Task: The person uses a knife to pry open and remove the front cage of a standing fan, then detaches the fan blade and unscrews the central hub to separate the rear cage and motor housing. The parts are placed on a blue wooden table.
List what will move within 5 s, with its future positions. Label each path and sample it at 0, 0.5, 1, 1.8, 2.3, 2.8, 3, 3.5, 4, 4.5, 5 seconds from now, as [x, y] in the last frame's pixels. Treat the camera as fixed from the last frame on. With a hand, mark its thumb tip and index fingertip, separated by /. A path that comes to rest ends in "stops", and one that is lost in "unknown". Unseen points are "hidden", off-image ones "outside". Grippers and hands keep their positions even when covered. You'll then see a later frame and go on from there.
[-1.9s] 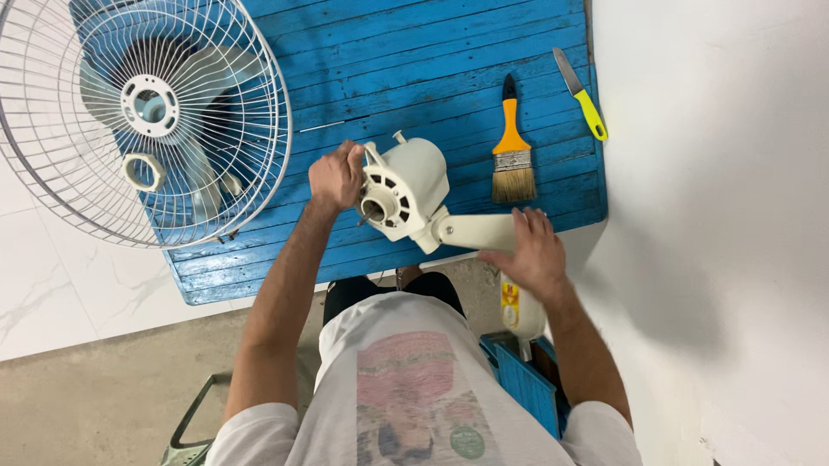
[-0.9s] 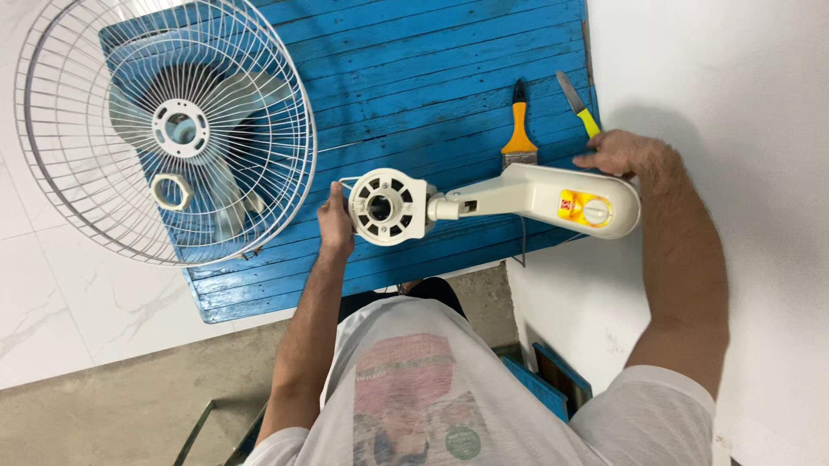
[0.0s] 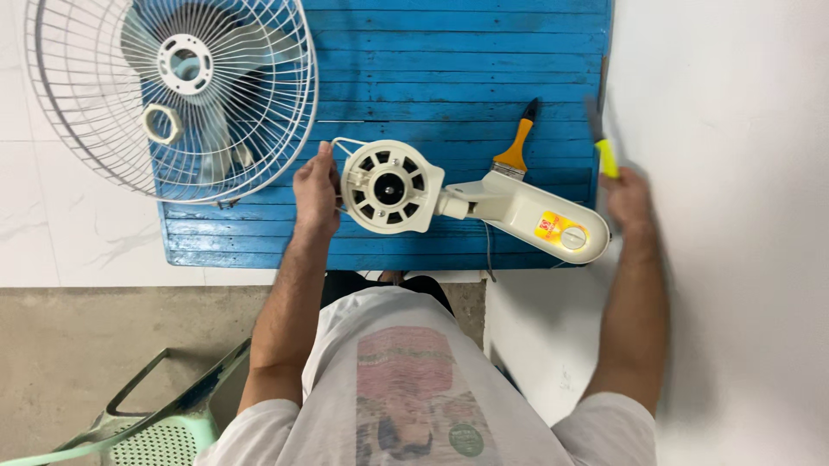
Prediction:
cream fan motor housing with mounting arm: [453, 202] [468, 208] [452, 212] [450, 211] [448, 213] [443, 213] [443, 213] [421, 206] [442, 207] [425, 209] [423, 205]
knife with neon yellow handle: [601, 140] [540, 223] [308, 175] [299, 170] [293, 165] [288, 153] [285, 151] [252, 154] [282, 158] [263, 157] [243, 156]
left hand: [325, 146]/[330, 174] [354, 157]/[358, 182] [361, 171]/[367, 189] [368, 168]/[370, 188] [370, 168]/[373, 186] [371, 165]/[374, 184] [372, 165]/[374, 187] [371, 165]/[373, 185] [369, 161]/[371, 182] stops
right hand: [601, 172]/[602, 171] [600, 243]/[610, 234] [436, 216]/[457, 193] [433, 220]/[453, 195] [427, 215]/[447, 192] [417, 191]/[461, 203] [415, 194]/[449, 189] [418, 216]/[419, 205] [420, 205]/[450, 218] [413, 207]/[444, 207] [396, 210]/[426, 188]

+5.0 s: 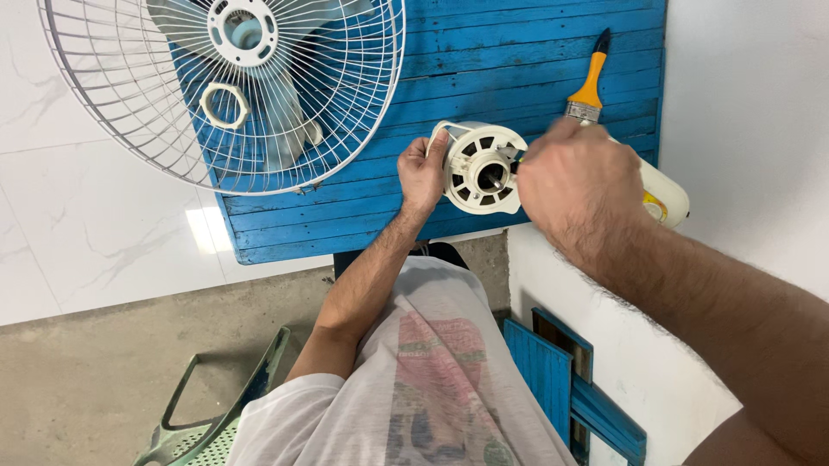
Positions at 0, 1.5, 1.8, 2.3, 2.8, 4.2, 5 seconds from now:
cream fan motor housing with mounting arm: [508, 179] [515, 177] [515, 178] [535, 173] [543, 169] [524, 153] [547, 151]
knife with neon yellow handle: [517, 160] [533, 156] [527, 155] [571, 169] [527, 207] hidden hidden
left hand: [442, 132]/[443, 156] [437, 128]/[436, 155] [436, 128]/[438, 154] [435, 127]/[436, 152] [433, 123]/[438, 148] [425, 116]/[413, 142] [420, 117]/[413, 144]
right hand: [534, 192]/[568, 163] [577, 187]/[586, 160] [583, 192]/[583, 163] [600, 203]/[628, 192] [548, 237]/[569, 218] [458, 219]/[463, 212] [468, 202]/[468, 202]

